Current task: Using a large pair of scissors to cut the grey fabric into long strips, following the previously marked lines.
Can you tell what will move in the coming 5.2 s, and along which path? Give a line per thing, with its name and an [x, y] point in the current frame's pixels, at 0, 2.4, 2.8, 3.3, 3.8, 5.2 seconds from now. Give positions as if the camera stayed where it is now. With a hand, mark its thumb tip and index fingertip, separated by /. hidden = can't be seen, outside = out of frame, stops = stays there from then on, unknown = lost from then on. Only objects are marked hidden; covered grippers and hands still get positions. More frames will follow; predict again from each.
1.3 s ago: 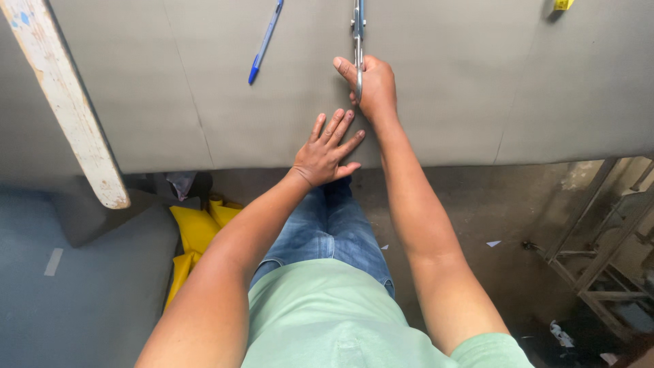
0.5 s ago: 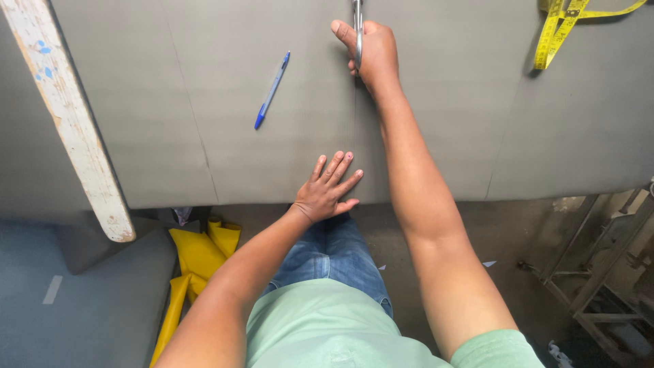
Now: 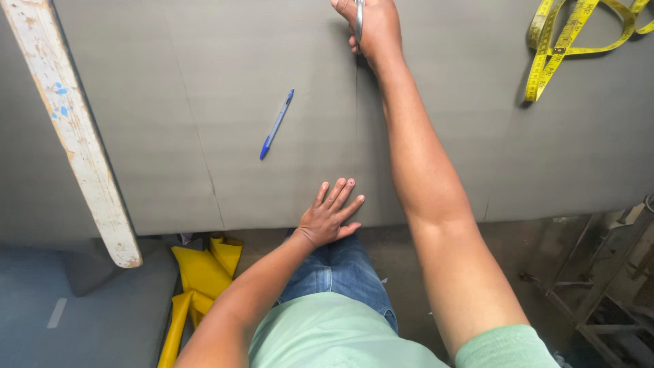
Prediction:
large metal scissors: [360, 16] hidden [369, 82] [470, 265] [557, 252] [632, 125]
left hand: [362, 229]/[365, 202] [359, 226]/[363, 199] [364, 228]/[368, 198] [373, 221]/[369, 193] [398, 206]/[383, 186] unknown
right hand: [335, 5]/[358, 20] outside [350, 116]/[366, 131] [470, 297]/[482, 298] [535, 272]/[538, 277] [592, 143]/[619, 159]

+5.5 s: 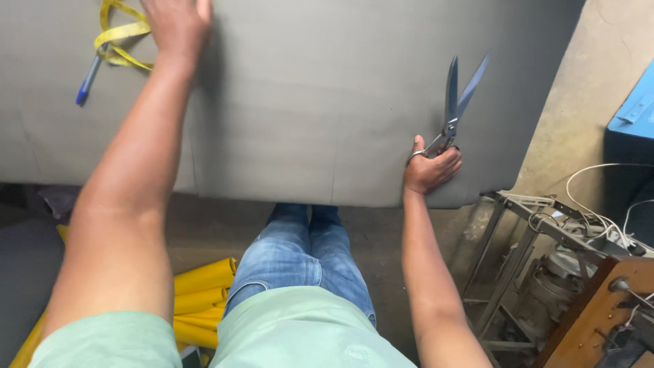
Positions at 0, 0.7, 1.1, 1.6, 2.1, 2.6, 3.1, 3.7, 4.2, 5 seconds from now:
large metal scissors: [451, 127] [415, 170] [343, 260] [329, 214] [330, 213] [329, 214] [331, 194] [334, 177] [334, 180] [335, 173]
grey fabric sheet: [276, 102] [276, 102] [296, 172] [294, 175] [293, 174] [292, 173] [293, 169] [292, 166] [293, 164] [293, 128]
right hand: [419, 140]/[448, 155] [392, 193]/[399, 198] [340, 294]/[347, 295] [315, 247]/[322, 251] [316, 240]/[324, 248] [314, 240]/[325, 251] [313, 221]/[324, 233] [315, 203]/[326, 216] [316, 207]/[328, 221] [317, 200]/[327, 212]

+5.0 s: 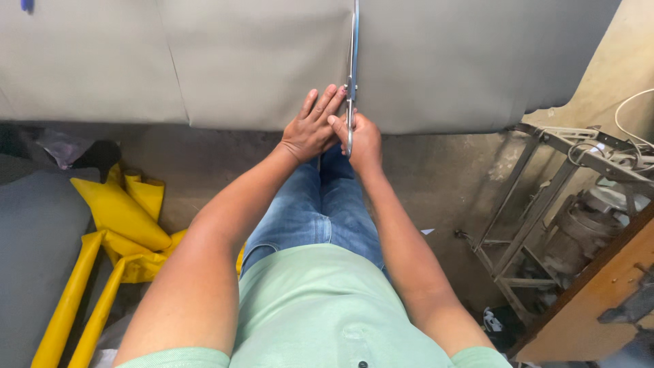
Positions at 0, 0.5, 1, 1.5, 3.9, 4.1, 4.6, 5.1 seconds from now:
large metal scissors: [352, 88] [354, 62] [355, 34] outside hidden hidden hidden hidden
right hand: [332, 122]/[343, 138] [332, 99]/[346, 117] [332, 74]/[345, 94] [335, 33]/[352, 60] unknown

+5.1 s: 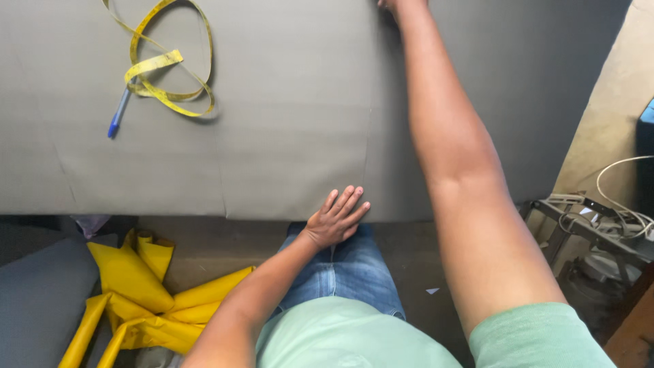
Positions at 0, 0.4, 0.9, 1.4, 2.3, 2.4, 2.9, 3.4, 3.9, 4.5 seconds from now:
large metal scissors: hidden [392, 127] [473, 264] [519, 261] [507, 251] [515, 244] [520, 203] [503, 225] [479, 247] [524, 294]
grey fabric sheet: [296, 110] [296, 110] [296, 110] [296, 110] [296, 110] [296, 110] [411, 209] [401, 219] [408, 236] [436, 278]
left hand: [360, 228]/[372, 209] [368, 233]/[383, 211] [400, 232]/[392, 209] [456, 226]/[481, 205] [478, 218]/[480, 218] [476, 219]/[480, 218] [471, 225]/[480, 217] [460, 242]/[468, 233] [408, 279]/[406, 269] [405, 292]/[399, 282]

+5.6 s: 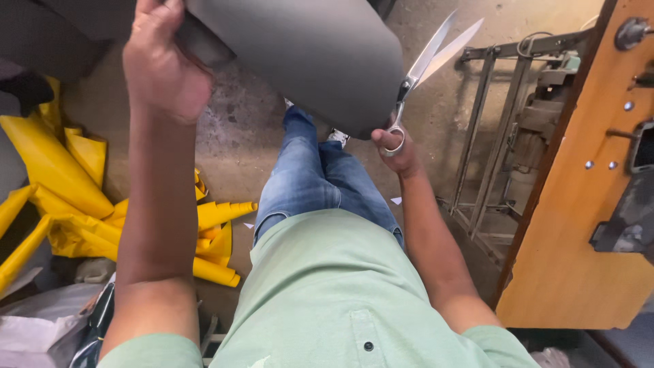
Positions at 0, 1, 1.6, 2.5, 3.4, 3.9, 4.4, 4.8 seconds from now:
large metal scissors: [408, 84] [367, 118] [371, 130] [372, 215] [338, 189] [337, 196] [338, 195] [336, 173]
grey fabric sheet: [307, 56] [280, 100] [288, 115] [284, 125] [284, 135] stops
left hand: [184, 11]/outside [346, 190]/[335, 167] [327, 181]/[330, 178] [321, 178]/[323, 177] stops
right hand: [370, 136]/[369, 110] [349, 162]/[352, 161] [350, 169]/[356, 172] [361, 261]/[364, 253] [327, 224]/[333, 228] [323, 227]/[333, 236] [323, 225]/[332, 233] [323, 207]/[332, 215]

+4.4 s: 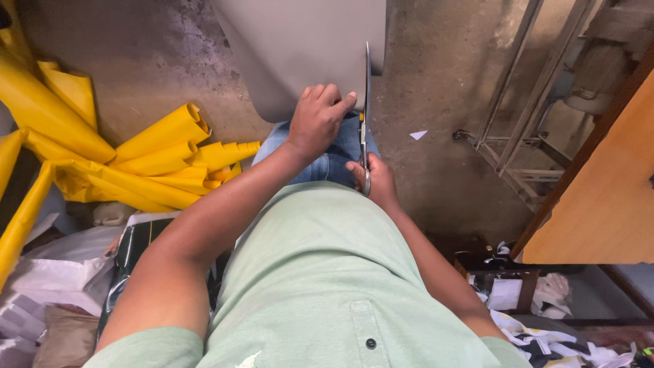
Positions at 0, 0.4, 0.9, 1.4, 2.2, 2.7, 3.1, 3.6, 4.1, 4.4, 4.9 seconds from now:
large metal scissors: [365, 131] [363, 102] [363, 109] [362, 96] [366, 80] [365, 52] [364, 57] [368, 30] [368, 29] [366, 30] outside
grey fabric sheet: [307, 51] [304, 49] [304, 43] [300, 44] stops
left hand: [352, 110]/[352, 110] [347, 112]/[348, 112] [348, 112]/[350, 113] [343, 111]/[346, 111] [345, 113]/[349, 113] [342, 112]/[346, 114] [342, 114]/[342, 119] [340, 114]/[345, 114] [342, 114]/[347, 114] [340, 114]/[347, 113] [332, 117]/[348, 108]
right hand: [348, 167]/[358, 176] [349, 146]/[358, 155] [344, 148]/[356, 159] [346, 137]/[357, 146] [344, 128]/[358, 138] [348, 95]/[357, 108] [345, 104]/[357, 117] [349, 75]/[362, 91] [349, 76]/[362, 88] [348, 74]/[363, 89] [346, 34]/[369, 54]

